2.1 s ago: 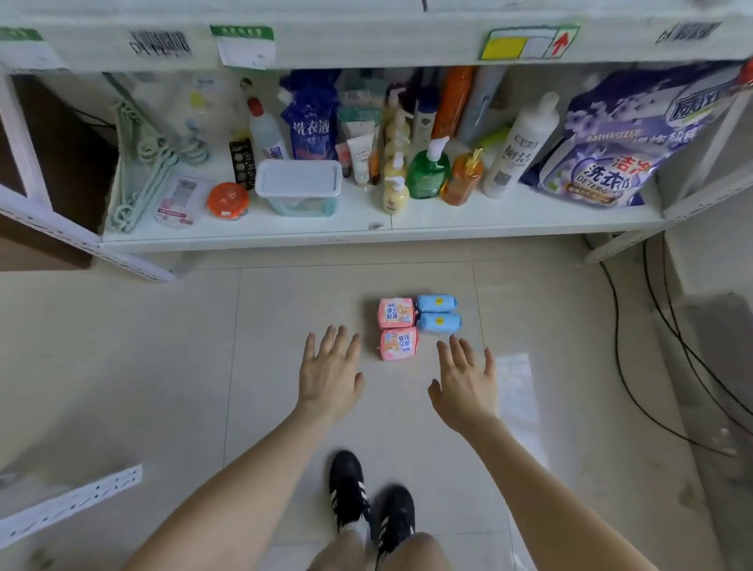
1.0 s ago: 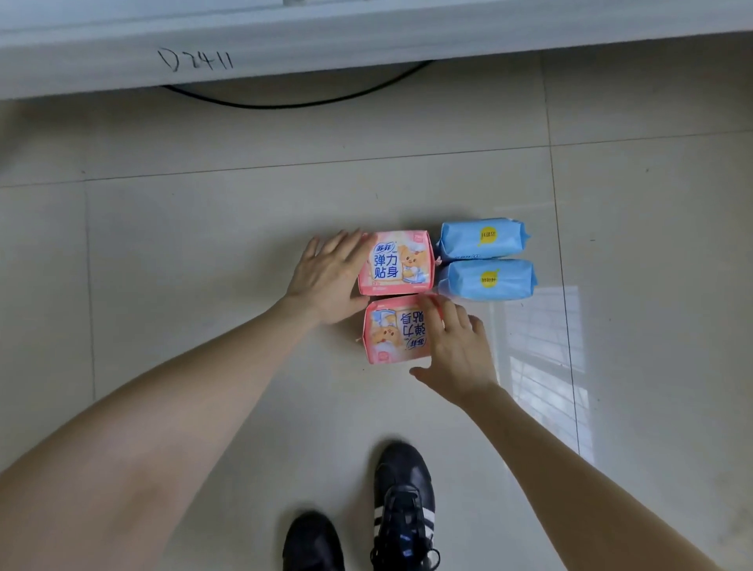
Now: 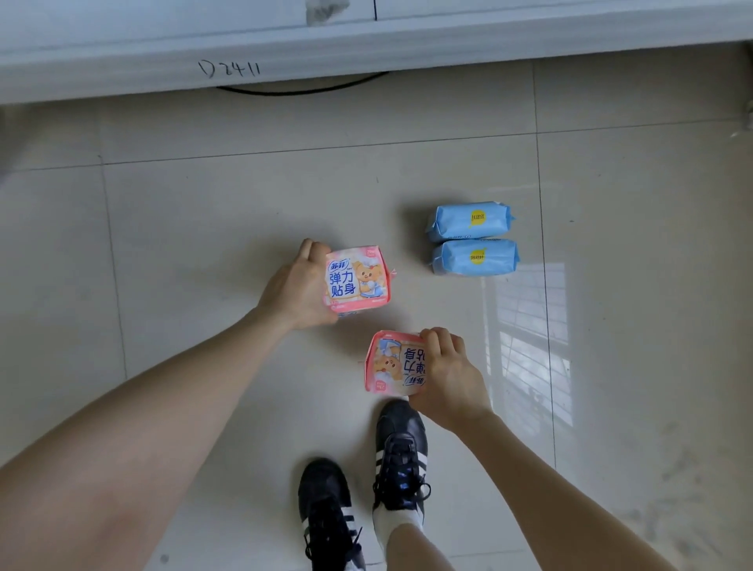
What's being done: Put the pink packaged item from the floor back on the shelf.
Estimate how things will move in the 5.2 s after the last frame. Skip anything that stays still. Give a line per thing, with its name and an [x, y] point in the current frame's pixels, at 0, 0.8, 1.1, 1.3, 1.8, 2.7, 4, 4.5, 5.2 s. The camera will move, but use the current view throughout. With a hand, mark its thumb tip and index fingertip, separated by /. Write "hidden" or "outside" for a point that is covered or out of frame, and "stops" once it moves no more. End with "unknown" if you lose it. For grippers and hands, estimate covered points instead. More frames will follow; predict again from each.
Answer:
pink sanitary pad pack: [356, 280] outside hidden hidden hidden hidden hidden hidden hidden
pink sanitary pad pack: [398, 364] outside hidden hidden hidden hidden hidden hidden hidden
left hand: [340, 313]/[326, 261] [133, 568]/[85, 380] unknown
right hand: [414, 392]/[420, 340] outside/[434, 479] unknown

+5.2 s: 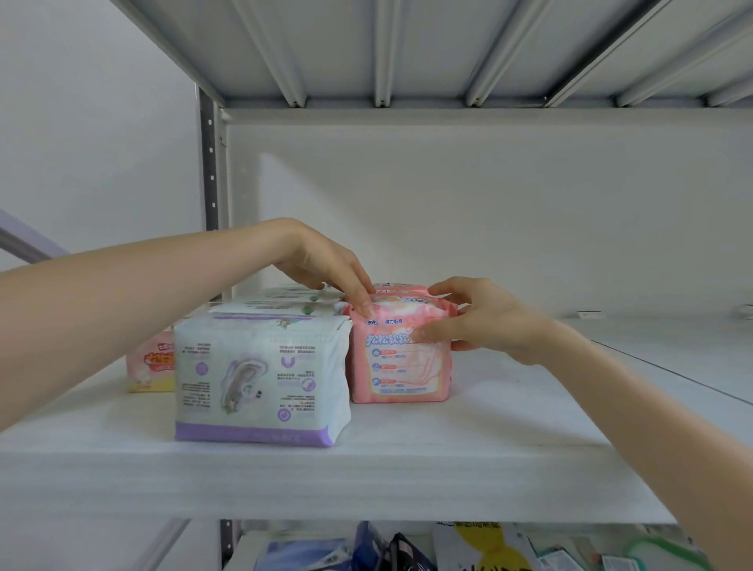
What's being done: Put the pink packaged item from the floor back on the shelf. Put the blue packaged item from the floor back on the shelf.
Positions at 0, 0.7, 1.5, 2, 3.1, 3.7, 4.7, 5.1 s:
left hand: [365, 319]/[374, 309] [366, 328]/[373, 296] [398, 527]/[388, 400] outside unknown
right hand: [412, 336]/[423, 295] [407, 336]/[435, 289] [535, 524]/[538, 421] outside unknown

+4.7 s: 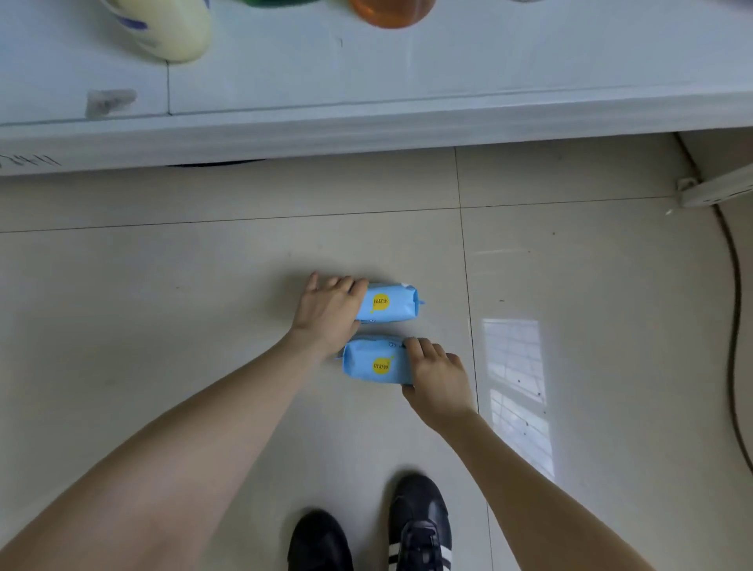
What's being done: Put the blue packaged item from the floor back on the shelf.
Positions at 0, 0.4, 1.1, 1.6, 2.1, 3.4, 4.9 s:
blue sanitary pad pack: [384, 303] [379, 317] hidden hidden hidden hidden hidden
blue sanitary pad pack: [378, 360] [400, 390] outside hidden hidden hidden hidden
left hand: [356, 315]/[361, 277] [348, 332]/[341, 304] unknown
right hand: [411, 378]/[408, 345] [437, 413]/[432, 374] outside unknown

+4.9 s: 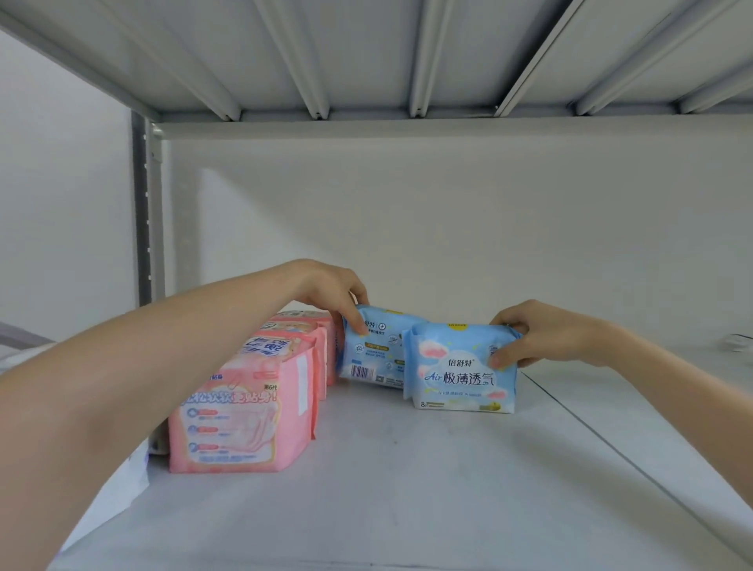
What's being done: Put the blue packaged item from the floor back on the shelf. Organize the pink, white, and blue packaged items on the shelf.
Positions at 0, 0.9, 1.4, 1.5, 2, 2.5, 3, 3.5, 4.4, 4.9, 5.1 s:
blue sanitary pad pack: [380, 347] [333, 353] hidden hidden hidden hidden hidden hidden hidden hidden hidden
blue sanitary pad pack: [462, 367] [386, 367] [381, 365] [381, 365] [378, 365] [384, 362] stops
left hand: [364, 334]/[363, 320] [353, 353]/[365, 330] [346, 355]/[362, 324] [347, 355]/[361, 323] [369, 346]/[366, 306] [381, 392]/[367, 344] outside/[315, 505] unknown
right hand: [489, 366]/[489, 350] [406, 365]/[416, 319] [396, 365]/[411, 325] [396, 364]/[412, 324] [401, 355]/[424, 311] [472, 397]/[485, 334] outside/[581, 525] unknown

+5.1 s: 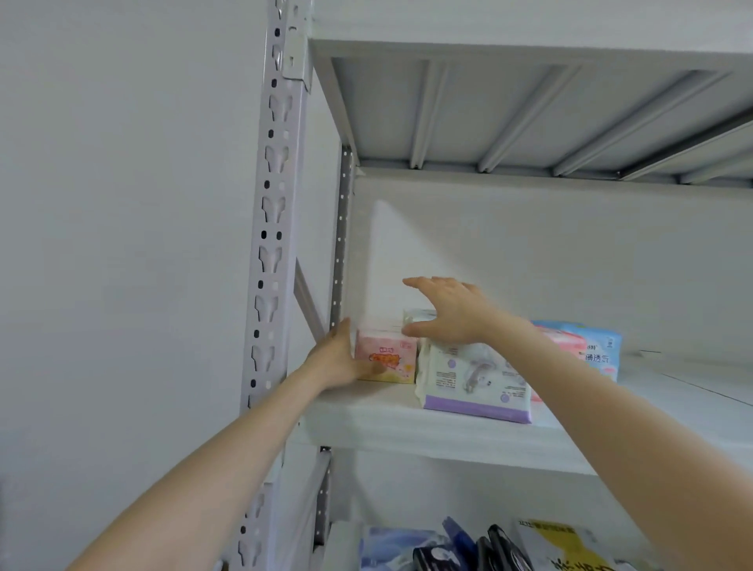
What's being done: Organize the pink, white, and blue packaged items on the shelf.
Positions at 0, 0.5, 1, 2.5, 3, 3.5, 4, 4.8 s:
left hand: [391, 364]/[351, 315] [392, 367]/[370, 328] [386, 365]/[374, 332] [385, 359]/[373, 316] [446, 413]/[419, 340] [450, 390]/[440, 337] [439, 388]/[439, 339] [490, 390]/[444, 321]
right hand: [401, 324]/[405, 275] [391, 345]/[384, 306] [389, 346]/[383, 323] [415, 294]/[419, 278] [525, 344]/[530, 311] [508, 383]/[499, 352] [497, 380]/[490, 349] [617, 407]/[609, 370]

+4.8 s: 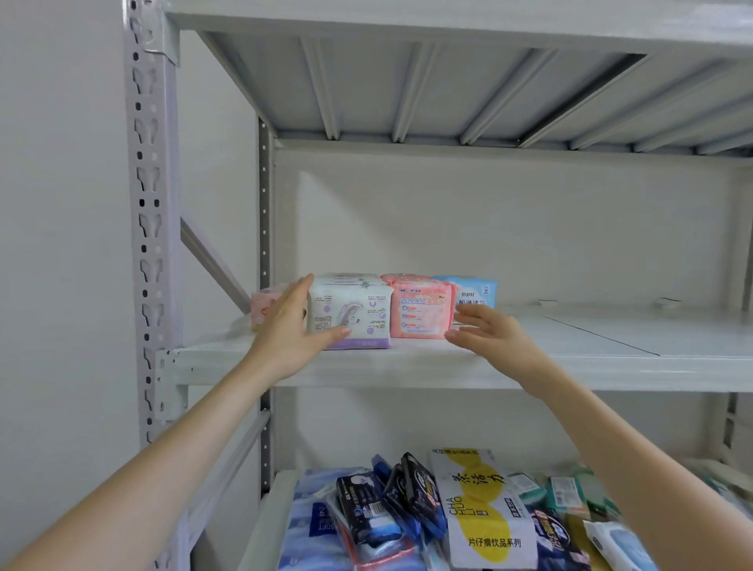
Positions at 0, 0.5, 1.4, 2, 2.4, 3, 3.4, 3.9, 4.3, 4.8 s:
left hand: [347, 327]/[315, 274] [383, 309]/[347, 236] [320, 341]/[308, 283] [348, 313]/[327, 241] [415, 294]/[407, 245] [418, 296]/[403, 290] [414, 296]/[400, 285] [438, 288]/[422, 263] [470, 284]/[447, 259] [458, 290]/[441, 288]
right hand: [446, 332]/[453, 306] [469, 304]/[475, 277] [370, 330]/[382, 286] [404, 318]/[420, 276] [456, 314]/[468, 274] [445, 314]/[444, 287] [442, 313]/[441, 289] [473, 306]/[477, 279] [509, 297]/[511, 268] [485, 302]/[479, 291]

